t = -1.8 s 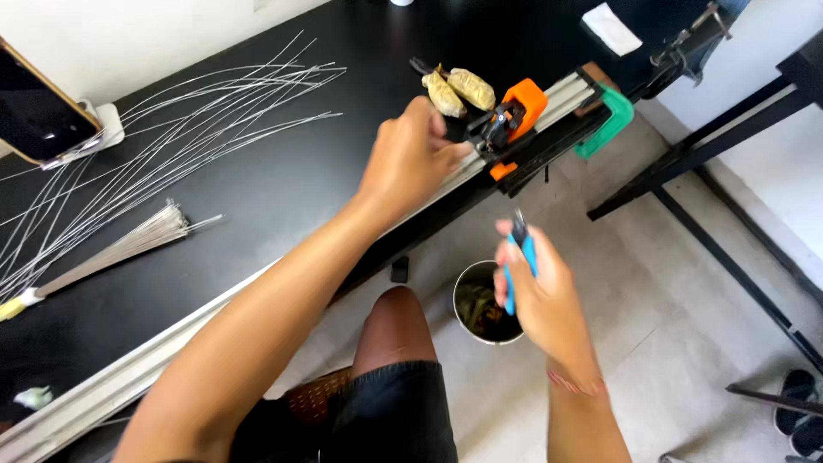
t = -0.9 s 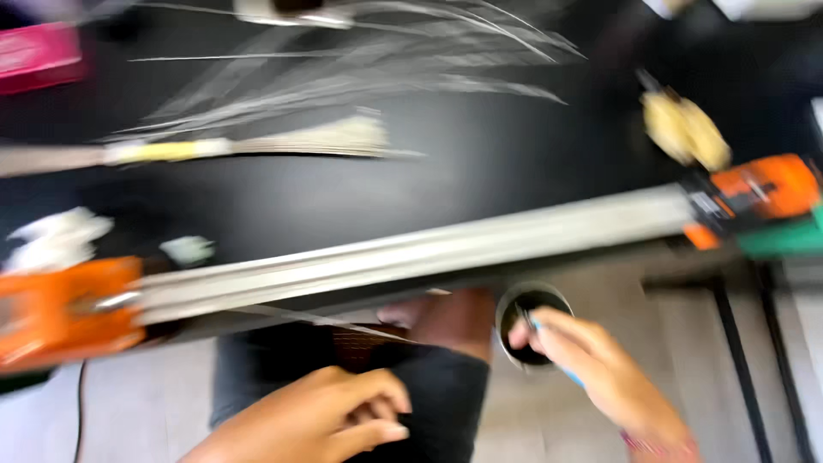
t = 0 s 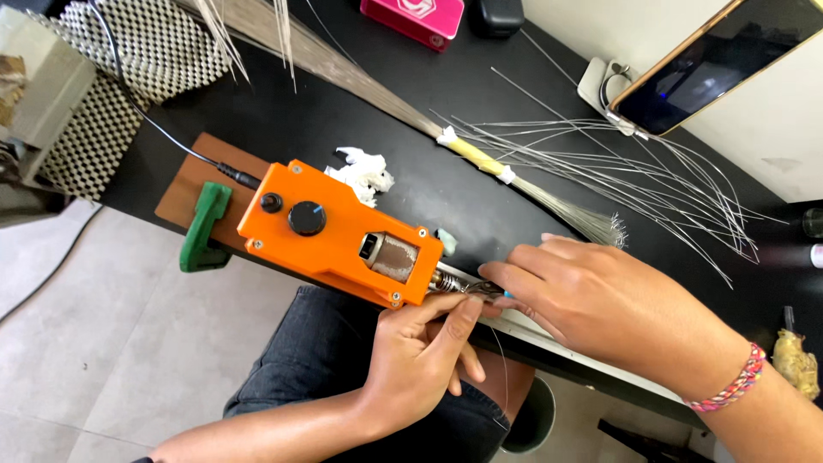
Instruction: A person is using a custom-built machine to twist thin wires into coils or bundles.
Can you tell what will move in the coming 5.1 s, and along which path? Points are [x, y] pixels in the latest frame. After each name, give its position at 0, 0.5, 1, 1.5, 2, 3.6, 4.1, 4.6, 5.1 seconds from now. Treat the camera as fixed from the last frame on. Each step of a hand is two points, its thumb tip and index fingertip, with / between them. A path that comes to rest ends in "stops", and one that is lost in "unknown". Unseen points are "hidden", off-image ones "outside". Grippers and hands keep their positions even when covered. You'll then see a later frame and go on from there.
blue-handled wire cutters: [504, 297] [509, 286] [491, 293] [800, 290] [736, 187] [520, 369] [576, 460] outside [746, 457]
left hand: [473, 307]/[492, 307] [475, 306]/[480, 334] [476, 308]/[487, 331] [489, 22]/outside [519, 352]/[548, 335] [488, 289]/[454, 310] unknown
right hand: [515, 297]/[501, 278] [517, 300]/[513, 284] [491, 307]/[525, 283] [747, 295]/[760, 336] [697, 201]/[746, 188] [527, 371]/[484, 344] outside/[574, 451] [729, 451]/outside [644, 278]/[646, 274]

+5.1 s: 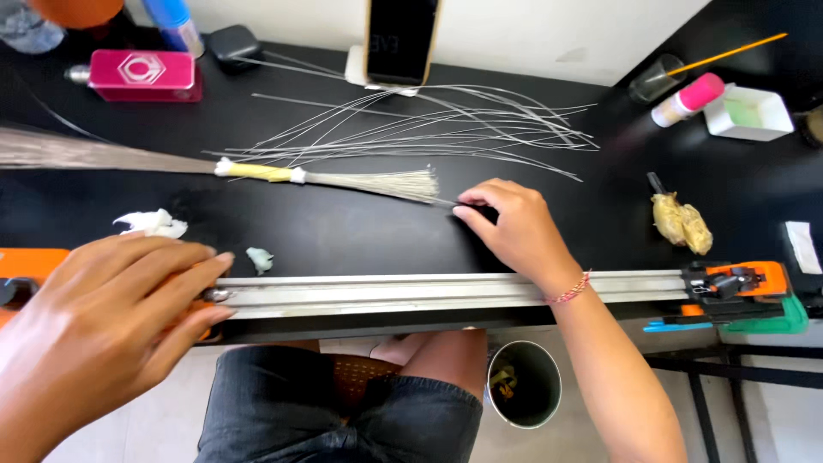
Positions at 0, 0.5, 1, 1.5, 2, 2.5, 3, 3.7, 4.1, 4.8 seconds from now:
thin straight wire strands: [441, 202] [455, 196] [457, 198] [451, 194] [586, 206] [524, 422] [507, 372] [396, 399] [617, 347] [690, 317]
left hand: [225, 308]/[223, 263] [225, 308]/[224, 268] [225, 300]/[221, 270] [225, 295]/[220, 270] [550, 233]/[599, 177] [400, 368]/[421, 347] [504, 382]/[497, 412] [520, 390]/[534, 382] [685, 293]/[737, 270] [740, 290]/[764, 275]
right hand: [458, 210]/[460, 206] [479, 198]/[476, 203] [489, 199]/[485, 209] [481, 197]/[482, 209] [623, 214]/[625, 212] [620, 402]/[602, 390] [519, 382]/[518, 367] [535, 378]/[524, 376] [691, 348]/[680, 342] [774, 306]/[757, 302]

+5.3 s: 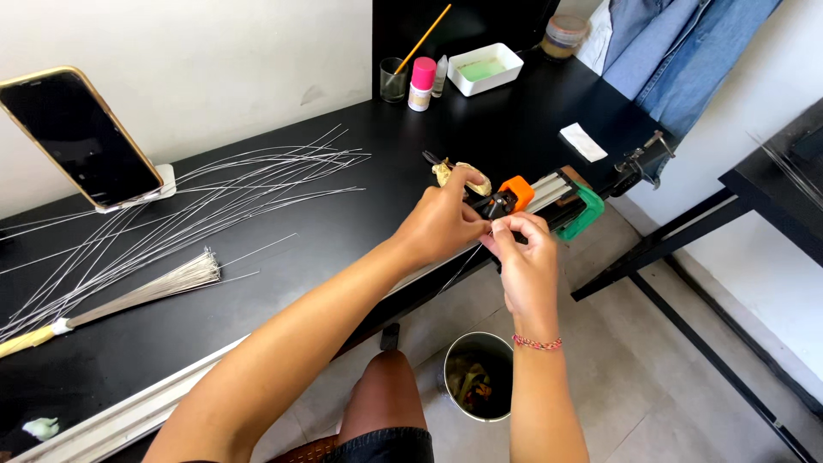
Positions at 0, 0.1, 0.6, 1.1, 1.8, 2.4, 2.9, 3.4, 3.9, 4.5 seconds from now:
pliers with yellow tape-wrapped handles: [450, 172] [450, 172] [450, 172] [450, 172] [450, 172] [463, 181] [450, 172] [458, 178] [505, 246] [488, 240]
thin straight wire strands: [463, 266] [463, 266] [461, 260] [453, 265] [440, 272] [441, 273] [447, 271] [443, 274] [462, 218] [419, 288]
left hand: [487, 226]/[478, 188] [487, 223]/[479, 187] [486, 215]/[468, 197] [476, 238]/[486, 198] [470, 224]/[499, 207] [468, 173]/[463, 149] [469, 196]/[450, 190] [445, 199]/[434, 186] [471, 236]/[486, 264] [468, 242]/[474, 255]
right hand: [499, 221]/[495, 227] [499, 222]/[495, 228] [488, 224]/[487, 225] [481, 225]/[479, 224] [487, 218]/[476, 212] [496, 208]/[495, 209] [496, 203]/[496, 205] [490, 203]/[489, 204] [490, 195]/[488, 196] [484, 207]/[485, 213]

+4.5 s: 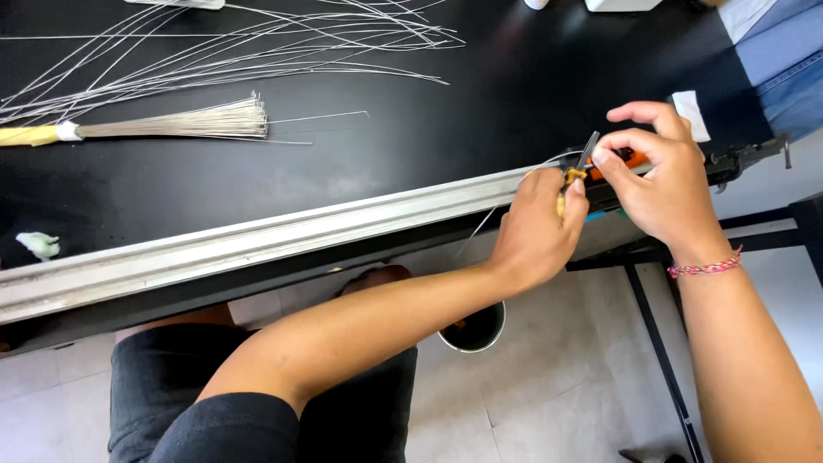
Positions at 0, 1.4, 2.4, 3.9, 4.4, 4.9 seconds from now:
pliers with yellow tape-wrapped handles: [570, 188] [583, 179] [100, 438] hidden hidden outside
thin straight wire strands: [489, 216] hidden [193, 361] [288, 298] [296, 288] [179, 305]
left hand: [578, 185]/[568, 201] [585, 170]/[562, 208] [129, 444]/[129, 425] unknown
right hand: [603, 150]/[599, 158] [584, 155]/[583, 166] [239, 328]/[272, 309] [586, 171]/[577, 170] [575, 174]/[574, 179] [396, 227]/[411, 235]

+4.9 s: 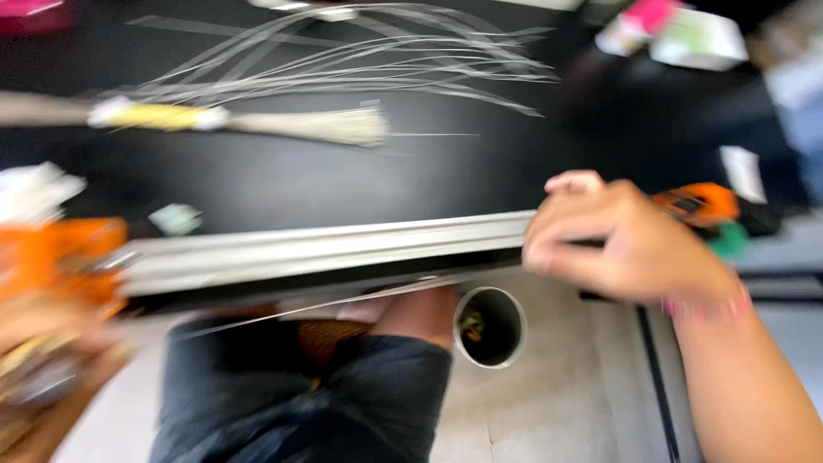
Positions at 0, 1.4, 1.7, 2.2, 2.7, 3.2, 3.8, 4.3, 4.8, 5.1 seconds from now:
pliers with yellow tape-wrapped handles: [36, 369] [7, 419] [35, 419] outside outside [21, 308] [51, 323] [229, 346] [180, 415] [182, 371]
left hand: [130, 399]/[115, 338] [31, 419]/outside [41, 437]/[28, 403] [23, 417]/[50, 362] outside [12, 260]/[35, 280] [47, 268]/[64, 280] [120, 302]/[96, 314] [88, 275]/[100, 284] [100, 275]/[105, 284]
right hand: [527, 259]/[536, 268] [179, 358]/[151, 356] [173, 381]/[158, 375] [63, 403]/[113, 402] [127, 271]/[158, 280] [159, 264]/[179, 280] [154, 263]/[174, 275] [286, 321]/[284, 312] [190, 362]/[196, 346] [144, 367]/[158, 328]

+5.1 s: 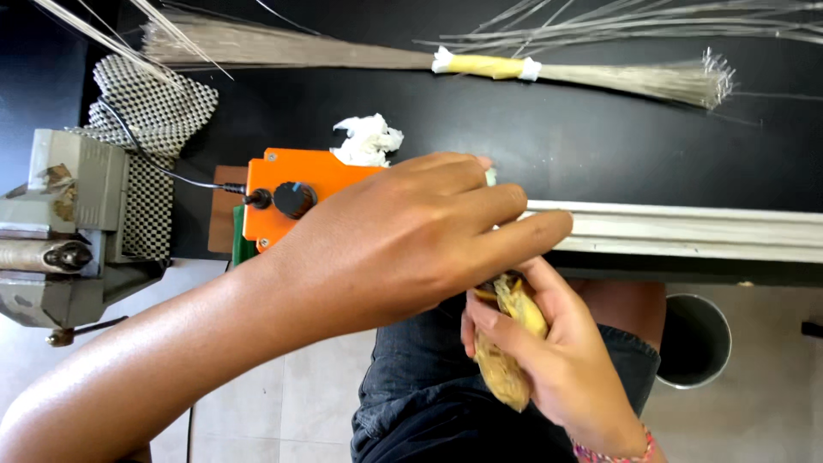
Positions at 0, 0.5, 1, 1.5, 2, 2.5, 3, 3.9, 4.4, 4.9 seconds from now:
pliers with yellow tape-wrapped handles: [508, 328] [491, 299] [511, 302] [505, 303] [497, 308] [508, 304] [503, 312] [520, 302] [558, 289] [523, 292]
thin straight wire strands: hidden hidden hidden hidden hidden hidden hidden hidden [577, 220] [522, 212]
left hand: [495, 222]/[527, 234] [510, 218]/[515, 236] [489, 210]/[514, 241] [486, 214]/[502, 250] [485, 221]/[498, 252] [470, 208]/[533, 231] [504, 222]/[509, 238] [493, 202]/[506, 231] [438, 215]/[489, 222] [500, 210]/[509, 217]
right hand: [477, 315]/[478, 278] [485, 294]/[480, 242] [504, 235]/[489, 268] [495, 243]/[485, 269] [509, 267]/[476, 243] [499, 246]/[488, 286] [509, 294]/[491, 241] [508, 244]/[498, 275] [528, 250]/[514, 208] [513, 250]/[484, 230]

